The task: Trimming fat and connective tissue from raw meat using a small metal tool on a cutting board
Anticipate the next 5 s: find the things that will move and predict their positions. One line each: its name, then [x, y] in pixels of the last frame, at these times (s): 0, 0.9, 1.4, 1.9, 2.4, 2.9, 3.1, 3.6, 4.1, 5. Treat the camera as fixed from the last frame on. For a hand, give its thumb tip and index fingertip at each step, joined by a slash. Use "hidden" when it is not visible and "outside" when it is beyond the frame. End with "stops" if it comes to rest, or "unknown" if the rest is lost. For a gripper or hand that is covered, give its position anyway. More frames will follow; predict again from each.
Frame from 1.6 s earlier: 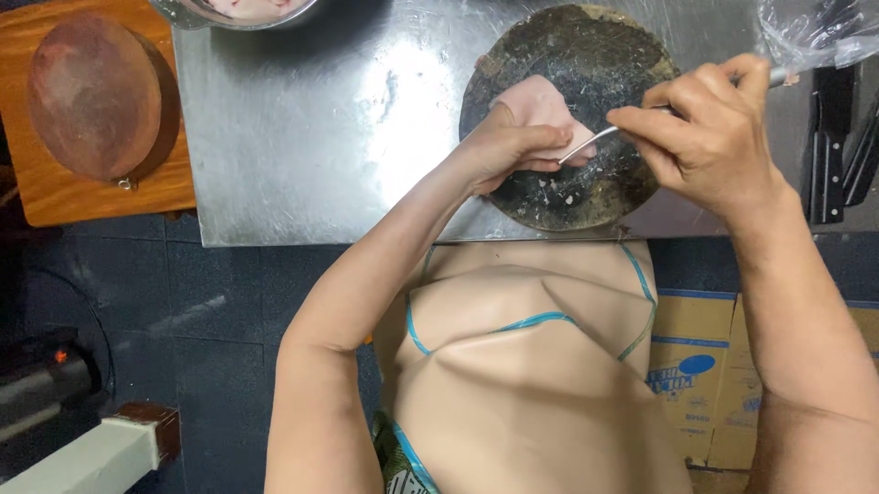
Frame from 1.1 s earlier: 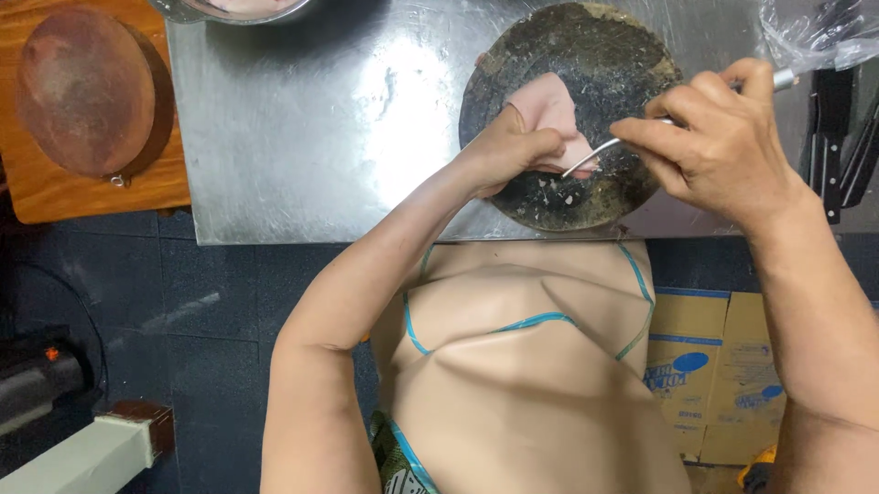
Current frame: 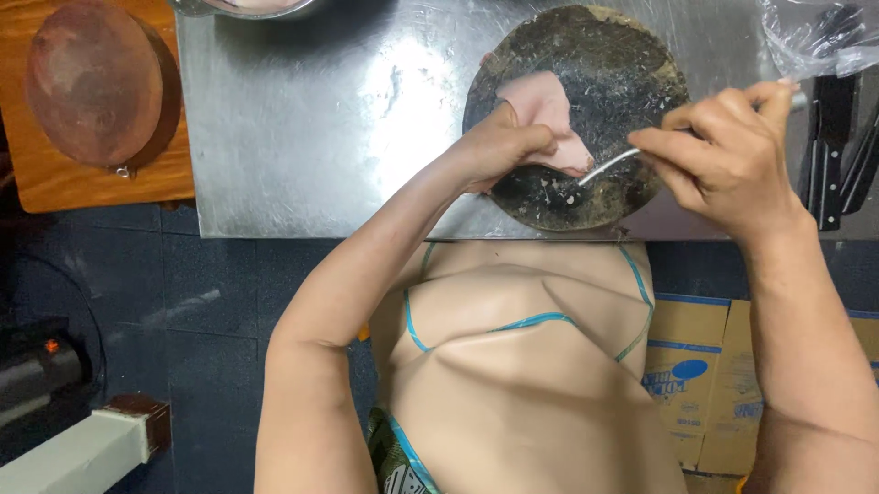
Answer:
pale pink piece of pork skin: [547, 119] [536, 123] [548, 144] [571, 152] [562, 139] [605, 110] [610, 108] [594, 174] [582, 163] [568, 154]
slim silver metal razor tool: [687, 134] [676, 139] [663, 135] [667, 135] [670, 127] [653, 117] [679, 95] [666, 124] [673, 124] [657, 153]
left hand: [558, 142]/[565, 122] [544, 84]/[579, 112] [565, 110]/[590, 137] [579, 133]/[600, 146] [562, 115]/[585, 129] [581, 99]/[632, 82] [563, 145]/[591, 144] [613, 166]/[560, 176] [576, 130]/[587, 141] [562, 121]/[570, 129]
right hand: [634, 146]/[630, 141] [629, 142]/[624, 143] [618, 136]/[603, 142] [630, 132]/[605, 143] [627, 131]/[614, 135] [608, 124]/[614, 108] [616, 105]/[650, 126] [635, 138]/[639, 132] [650, 117]/[616, 124] [635, 151]/[607, 148]

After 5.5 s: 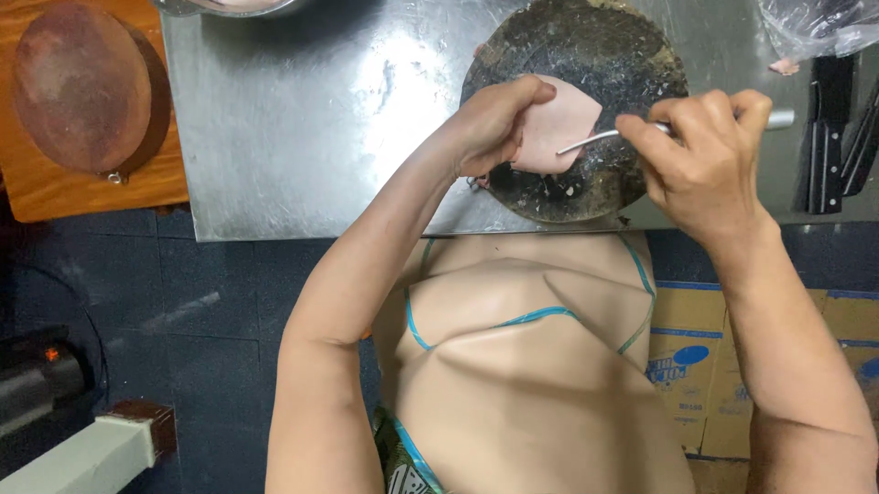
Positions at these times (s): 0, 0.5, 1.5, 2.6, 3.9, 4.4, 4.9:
pale pink piece of pork skin: [555, 125] [556, 122] [567, 116] [560, 143] [541, 106] [565, 135] [560, 141]
slim silver metal razor tool: [670, 128] [644, 142] [669, 134] [653, 158] [637, 169] [652, 117] [645, 111]
left hand: [549, 94]/[561, 105] [578, 93]/[532, 133] [588, 104]/[599, 98] [571, 103]/[569, 130] [553, 94]/[544, 110] [572, 119]/[589, 123] [558, 129]/[559, 145]
right hand: [649, 125]/[619, 123] [639, 142]/[634, 127] [660, 136]/[653, 117] [644, 164]/[634, 153] [608, 174]/[595, 171] [619, 117]/[600, 119] [614, 110]/[590, 118]

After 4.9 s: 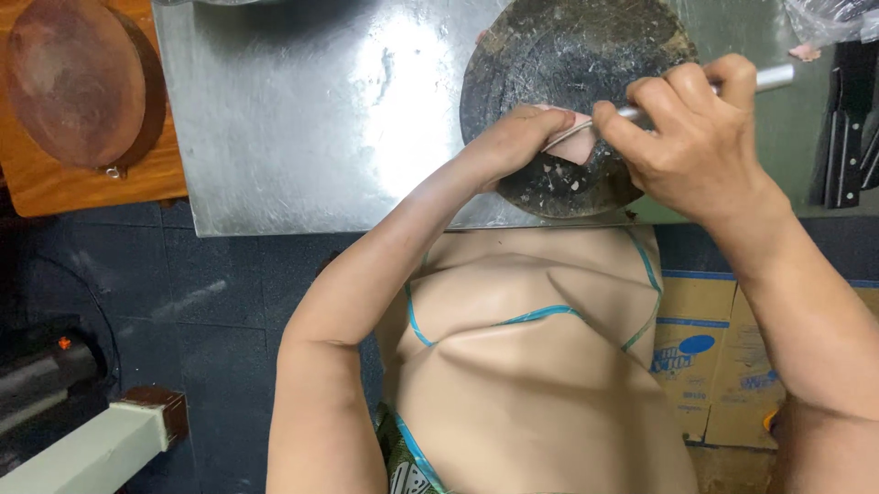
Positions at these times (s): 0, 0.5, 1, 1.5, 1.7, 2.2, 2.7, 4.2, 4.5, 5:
pale pink piece of pork skin: [567, 134] [556, 125] [552, 130] [575, 112] [524, 107] [517, 105] [517, 105] [538, 109] [553, 87] [587, 142]
slim silver metal razor tool: [659, 104] [662, 119] [671, 118] [690, 125] [632, 147] [596, 176] [598, 190] [619, 212] [630, 178] [652, 126]
left hand: [566, 120]/[566, 137] [552, 114]/[556, 130] [549, 116]/[555, 130] [576, 113]/[588, 125] [510, 125]/[485, 108] [598, 139]/[597, 120] [597, 138]/[593, 122] [532, 118]/[522, 111] [563, 89]/[555, 75] [509, 139]/[477, 86]
right hand: [626, 103]/[600, 112] [634, 113]/[607, 126] [640, 118]/[613, 124] [671, 129]/[668, 111] [626, 166]/[640, 120] [590, 186]/[607, 140] [593, 215]/[604, 169] [614, 221]/[626, 189] [594, 169]/[617, 134] [608, 145]/[611, 137]

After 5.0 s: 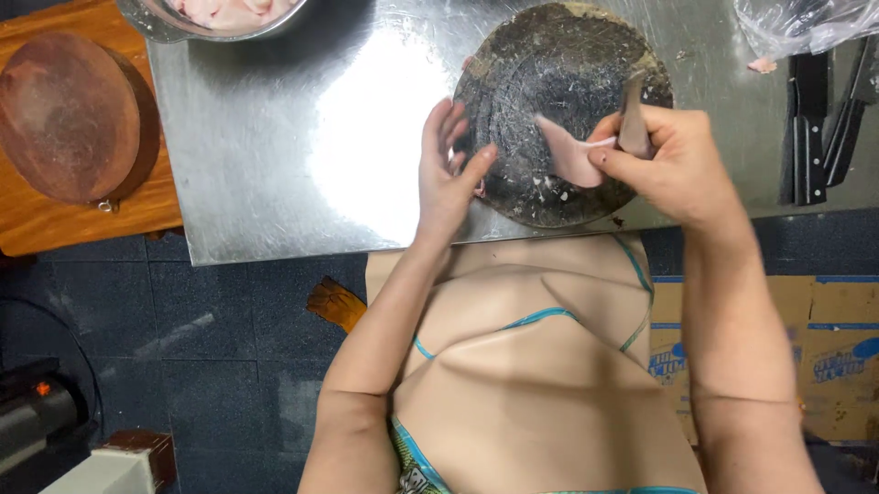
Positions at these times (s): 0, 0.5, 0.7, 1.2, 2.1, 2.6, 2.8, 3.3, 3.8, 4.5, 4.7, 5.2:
pale pink piece of pork skin: [574, 152] [578, 159] [562, 161] [564, 164] [559, 164] [562, 172] [560, 178] [555, 181] [555, 167] [581, 172] [581, 170] [578, 164]
slim silver metal razor tool: [633, 134] [653, 122] [620, 156] [616, 167] [622, 163] [668, 139] [679, 139] [696, 157] [701, 163] [695, 146] [680, 156] [654, 176]
left hand: [501, 152]/[467, 106] [587, 158]/[590, 139] [572, 164]/[573, 134] [564, 154]/[573, 137] [558, 156]/[572, 142] [561, 164]/[586, 144] [560, 169]/[583, 150] [560, 172]/[596, 161] [556, 155]/[572, 161] [587, 161]/[590, 167] [589, 155]/[594, 160] [582, 150]/[589, 150]
right hand: [594, 154]/[597, 146] [621, 137]/[628, 104] [621, 159]/[613, 132] [613, 166]/[609, 144] [615, 163]/[610, 149] [659, 146]/[638, 129] [653, 138]/[631, 127] [665, 157]/[637, 157] [674, 159]/[648, 158] [663, 145]/[646, 140] [655, 158]/[637, 152] [634, 179]/[617, 172]

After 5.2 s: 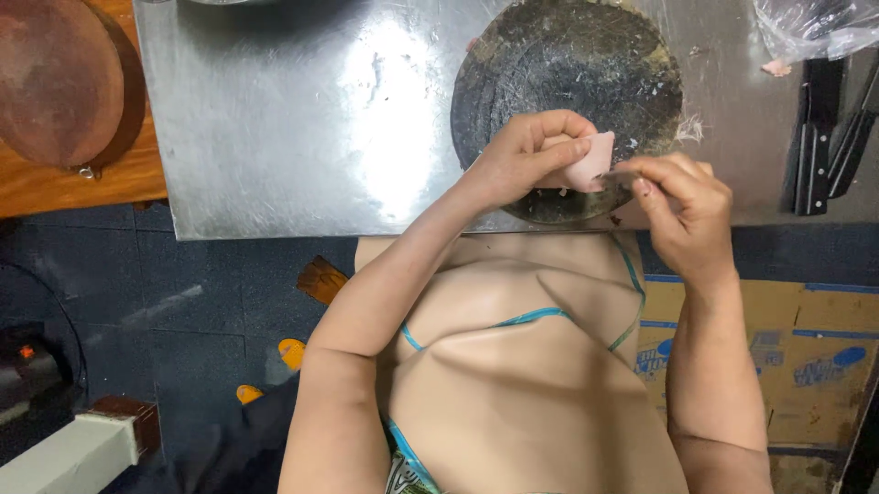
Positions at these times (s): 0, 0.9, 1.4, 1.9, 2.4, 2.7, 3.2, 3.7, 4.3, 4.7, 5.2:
pale pink piece of pork skin: [582, 161] [571, 149] [573, 149] [568, 159] [570, 156] [554, 137] [524, 147] [528, 163] [544, 162] [554, 151] [553, 146]
slim silver metal razor tool: [659, 178] [639, 202] [666, 164] [669, 167] [685, 153] [655, 176] [604, 146] [626, 152] [627, 147] [635, 134] [644, 132]
left hand: [587, 147]/[594, 147] [582, 128]/[586, 137] [574, 131]/[577, 139] [576, 137]/[574, 145] [573, 134]/[573, 142] [555, 111]/[558, 118] [519, 115]/[494, 110] [536, 136]/[516, 139] [542, 141]/[538, 168] [545, 137]/[545, 163] [541, 143]/[537, 165]
right hand: [638, 180]/[621, 172] [617, 194]/[601, 187] [646, 165]/[629, 158] [647, 166]/[627, 163] [650, 153]/[636, 147] [627, 176]/[613, 173] [592, 153]/[572, 139] [609, 158]/[589, 147] [607, 156]/[577, 147] [609, 138]/[584, 141] [618, 142]/[592, 139]

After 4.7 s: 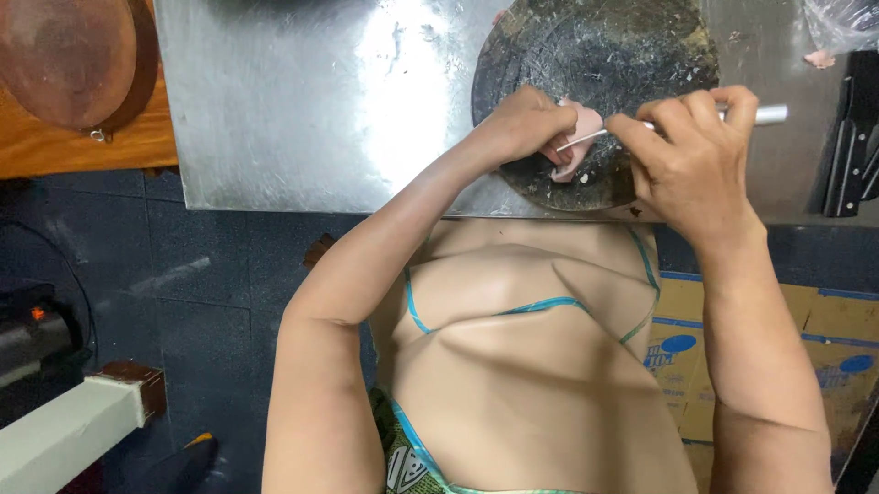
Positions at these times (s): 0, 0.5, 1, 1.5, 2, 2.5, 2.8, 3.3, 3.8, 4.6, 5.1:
pale pink piece of pork skin: [577, 137] [576, 132] [578, 125] [578, 101] [579, 146] [576, 133] [583, 139] [573, 157] [554, 146] [609, 164] [617, 150]
slim silver metal razor tool: [666, 122] [675, 121] [694, 122] [718, 115] [682, 106] [692, 131] [694, 109] [696, 149] [685, 149] [729, 117] [766, 114]
left hand: [568, 122]/[566, 150] [564, 127]/[558, 151] [573, 129]/[544, 144] [561, 100]/[539, 105] [580, 123]/[561, 124] [572, 118]/[556, 119] [574, 122]/[573, 125] [568, 129]/[551, 130] [555, 122]/[549, 127] [606, 142]/[613, 161] [609, 129]/[613, 145]
right hand: [638, 126]/[611, 127] [647, 130]/[620, 126] [662, 126]/[631, 125] [690, 118]/[657, 111] [654, 112]/[622, 108] [657, 144]/[629, 141] [652, 118]/[625, 123] [659, 158]/[633, 162] [650, 164]/[628, 164] [670, 128]/[647, 128] [715, 117]/[681, 125]

